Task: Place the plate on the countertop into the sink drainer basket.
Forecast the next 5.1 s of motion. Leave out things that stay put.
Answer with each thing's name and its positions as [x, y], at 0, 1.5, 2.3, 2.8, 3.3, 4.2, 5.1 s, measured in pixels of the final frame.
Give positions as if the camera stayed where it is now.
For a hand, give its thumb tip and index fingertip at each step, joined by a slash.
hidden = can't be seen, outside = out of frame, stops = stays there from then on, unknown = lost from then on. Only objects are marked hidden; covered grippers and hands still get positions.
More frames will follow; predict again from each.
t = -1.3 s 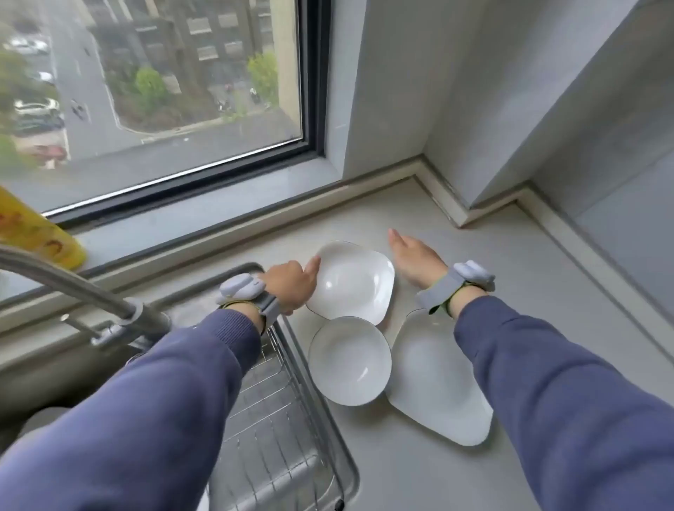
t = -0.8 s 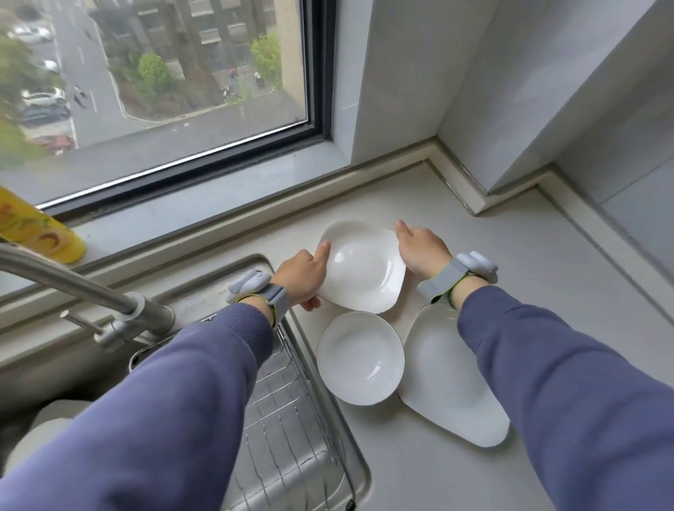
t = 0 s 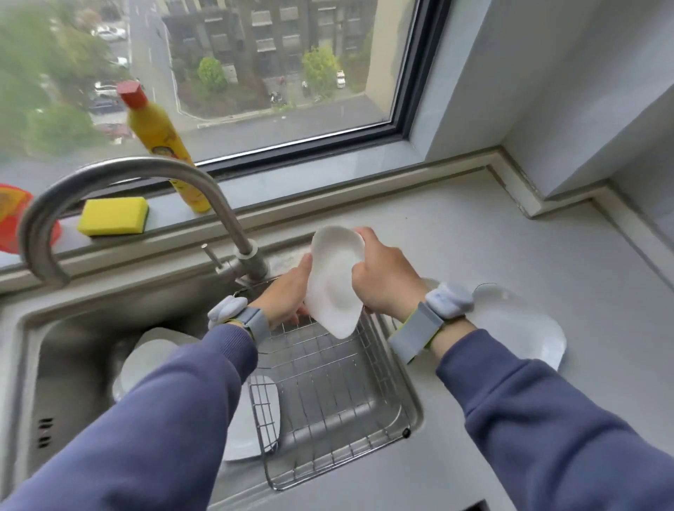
white square plate: [336, 279] [300, 402] [299, 401] [299, 401] [299, 401] [299, 401] [306, 410]
white square plate: [253, 418] [253, 418] [253, 418] [253, 418] [228, 416] [200, 340] [324, 370]
left hand: [314, 248]/[320, 286] [207, 339]/[230, 345] [190, 376]/[197, 400] [219, 379]/[219, 385] [199, 371]/[202, 383] [155, 333]/[184, 349] [304, 414]/[294, 359]
right hand: [364, 263]/[350, 235] [298, 385]/[305, 373] [195, 422]/[203, 419] [229, 432]/[272, 425] [219, 424]/[239, 433] [217, 347]/[213, 293] [341, 370]/[328, 325]

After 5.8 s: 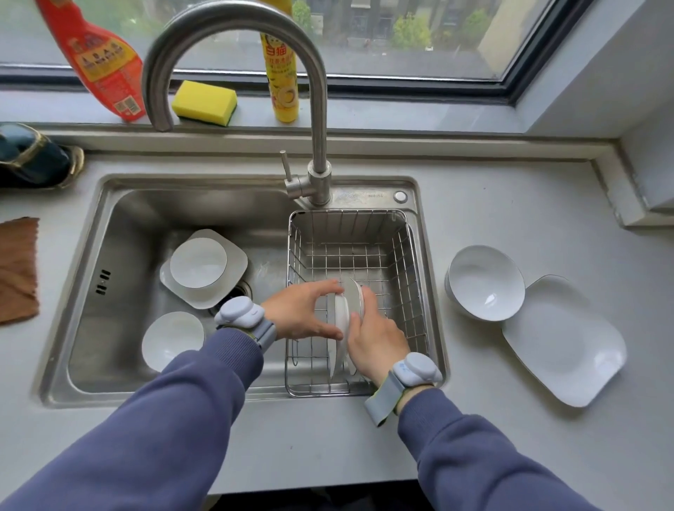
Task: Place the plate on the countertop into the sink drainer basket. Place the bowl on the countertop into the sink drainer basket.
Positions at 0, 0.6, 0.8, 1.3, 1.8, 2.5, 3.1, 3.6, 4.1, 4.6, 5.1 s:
white square plate: [353, 321] [356, 325] [355, 330] [357, 338] stops
round white bowl: [485, 283] [485, 283] [485, 283] [483, 284] [441, 253] [333, 245] [329, 250] stops
large white square plate: [564, 339] [564, 339] [564, 339] [564, 339] [564, 339] [564, 339] [564, 339] [564, 339] [564, 339] [534, 327] [527, 330]
left hand: [343, 335]/[343, 285] [353, 334]/[350, 281] [355, 313]/[353, 272] [460, 274]/[446, 295] [414, 255]/[405, 271] [329, 264]/[329, 270] [333, 262]/[332, 271] [340, 267]/[343, 272] [391, 248]/[402, 252] [537, 293]/[532, 295] [570, 290]/[539, 300]
right hand: [354, 311]/[361, 284] [353, 308]/[363, 291] [375, 299]/[377, 297] [492, 301]/[461, 323] [443, 286]/[426, 303] [350, 253]/[356, 273] [353, 262]/[357, 276] [352, 252]/[355, 278] [404, 246]/[404, 246] [589, 336]/[602, 327] [584, 388]/[586, 393]

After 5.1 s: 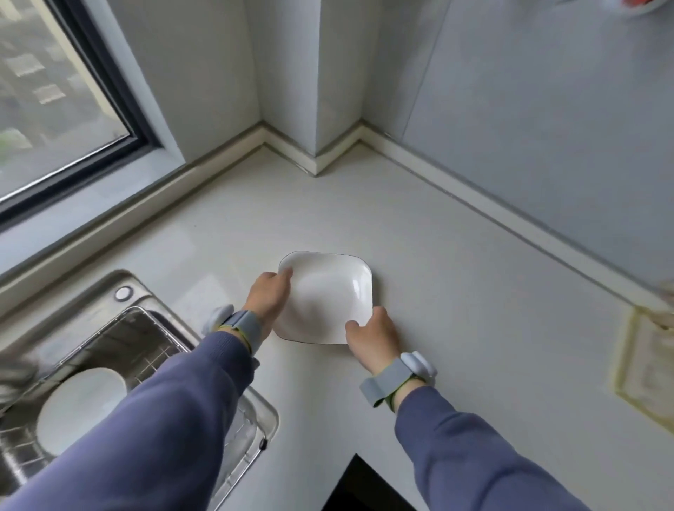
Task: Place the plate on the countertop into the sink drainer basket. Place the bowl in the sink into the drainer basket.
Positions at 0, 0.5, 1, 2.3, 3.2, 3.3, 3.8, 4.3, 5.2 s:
white square plate: [170, 482] [170, 482] [170, 482] [175, 506] [156, 488] stops
white square plate: [180, 462] [180, 462] [180, 462] [181, 468] [159, 416] stops
large white square plate: [324, 297] [266, 290] [191, 359] [190, 415] [203, 377] stops
left hand: [288, 267]/[290, 284] [196, 291]/[233, 294] [172, 451]/[166, 418] [177, 478]/[139, 409] outside outside outside outside outside
right hand: [355, 323]/[364, 321] [272, 318]/[285, 270] [193, 375]/[164, 324] [169, 435]/[152, 391] outside outside outside outside outside

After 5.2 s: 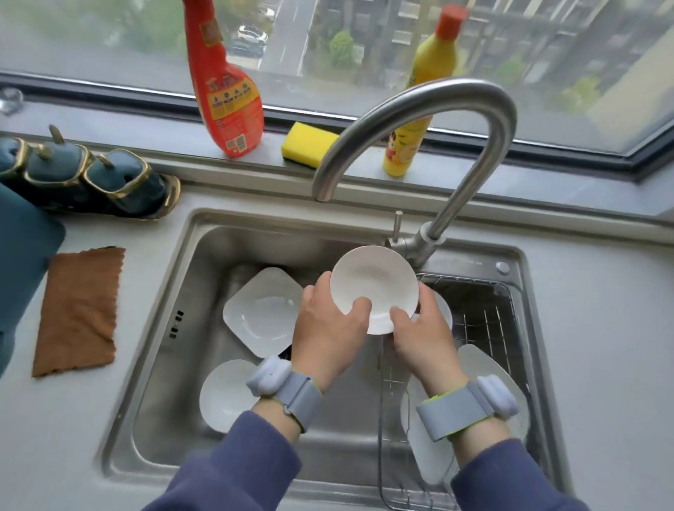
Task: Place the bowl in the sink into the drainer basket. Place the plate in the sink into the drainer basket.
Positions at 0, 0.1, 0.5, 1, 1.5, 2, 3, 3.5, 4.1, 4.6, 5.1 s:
large white square plate: [493, 385] [493, 385] [493, 385] [493, 385] [493, 385] [493, 385] [493, 385] [493, 385] [493, 385] [493, 385] [471, 429]
small round white bowl: [374, 288] [403, 293] [429, 312] stops
white square plate: [265, 312] [265, 312] [265, 312] [265, 312] [265, 312] [265, 312] [274, 309] [279, 307] [336, 317] [549, 315] [634, 381]
left hand: [361, 298]/[357, 287] [390, 302]/[387, 298] [426, 328]/[409, 329] [429, 328]/[398, 330] [425, 335]/[397, 332] [338, 309]/[336, 332] [242, 303]/[229, 304] [241, 297]/[233, 304] [302, 328]/[301, 334] [495, 370]/[488, 354] [537, 434]/[512, 366]
right hand: [393, 307]/[393, 279] [429, 314]/[426, 285] [463, 326]/[455, 303] [457, 321]/[444, 302] [455, 320]/[441, 308] [371, 297]/[363, 297] [307, 315]/[312, 311] [307, 313]/[319, 297] [370, 333]/[360, 281] [602, 342]/[617, 275] outside

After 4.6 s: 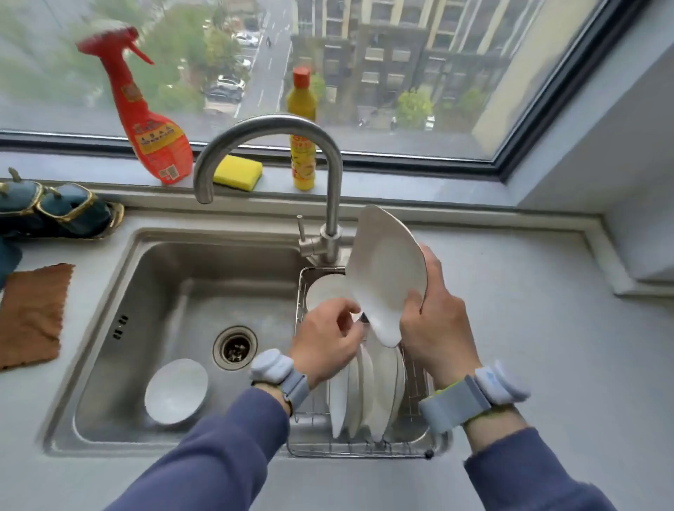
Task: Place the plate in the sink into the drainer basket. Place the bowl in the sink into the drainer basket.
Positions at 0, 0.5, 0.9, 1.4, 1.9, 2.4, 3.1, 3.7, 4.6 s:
large white square plate: [381, 388] [386, 396] [378, 388] [381, 391] [386, 395] [384, 390] [379, 369] stops
white square plate: [385, 274] [462, 321] [425, 359] [406, 377] [408, 382] [408, 371] stops
small round white bowl: [176, 391] [176, 391] [176, 391] [176, 391] [176, 391] [176, 391] [176, 391] [181, 385] [204, 309]
left hand: [360, 323]/[360, 315] [408, 377]/[397, 330] [394, 379]/[382, 331] [394, 377]/[384, 328] [407, 379]/[391, 327] [408, 358]/[389, 315] [201, 324]/[198, 317] [169, 388]/[164, 360] [183, 318]/[188, 293]
right hand: [416, 287]/[417, 238] [495, 339]/[498, 288] [454, 373]/[451, 323] [420, 388]/[420, 351] [418, 388]/[418, 364] [414, 363]/[434, 339] [233, 335]/[239, 324] [199, 376]/[207, 385] [234, 325]/[233, 300]

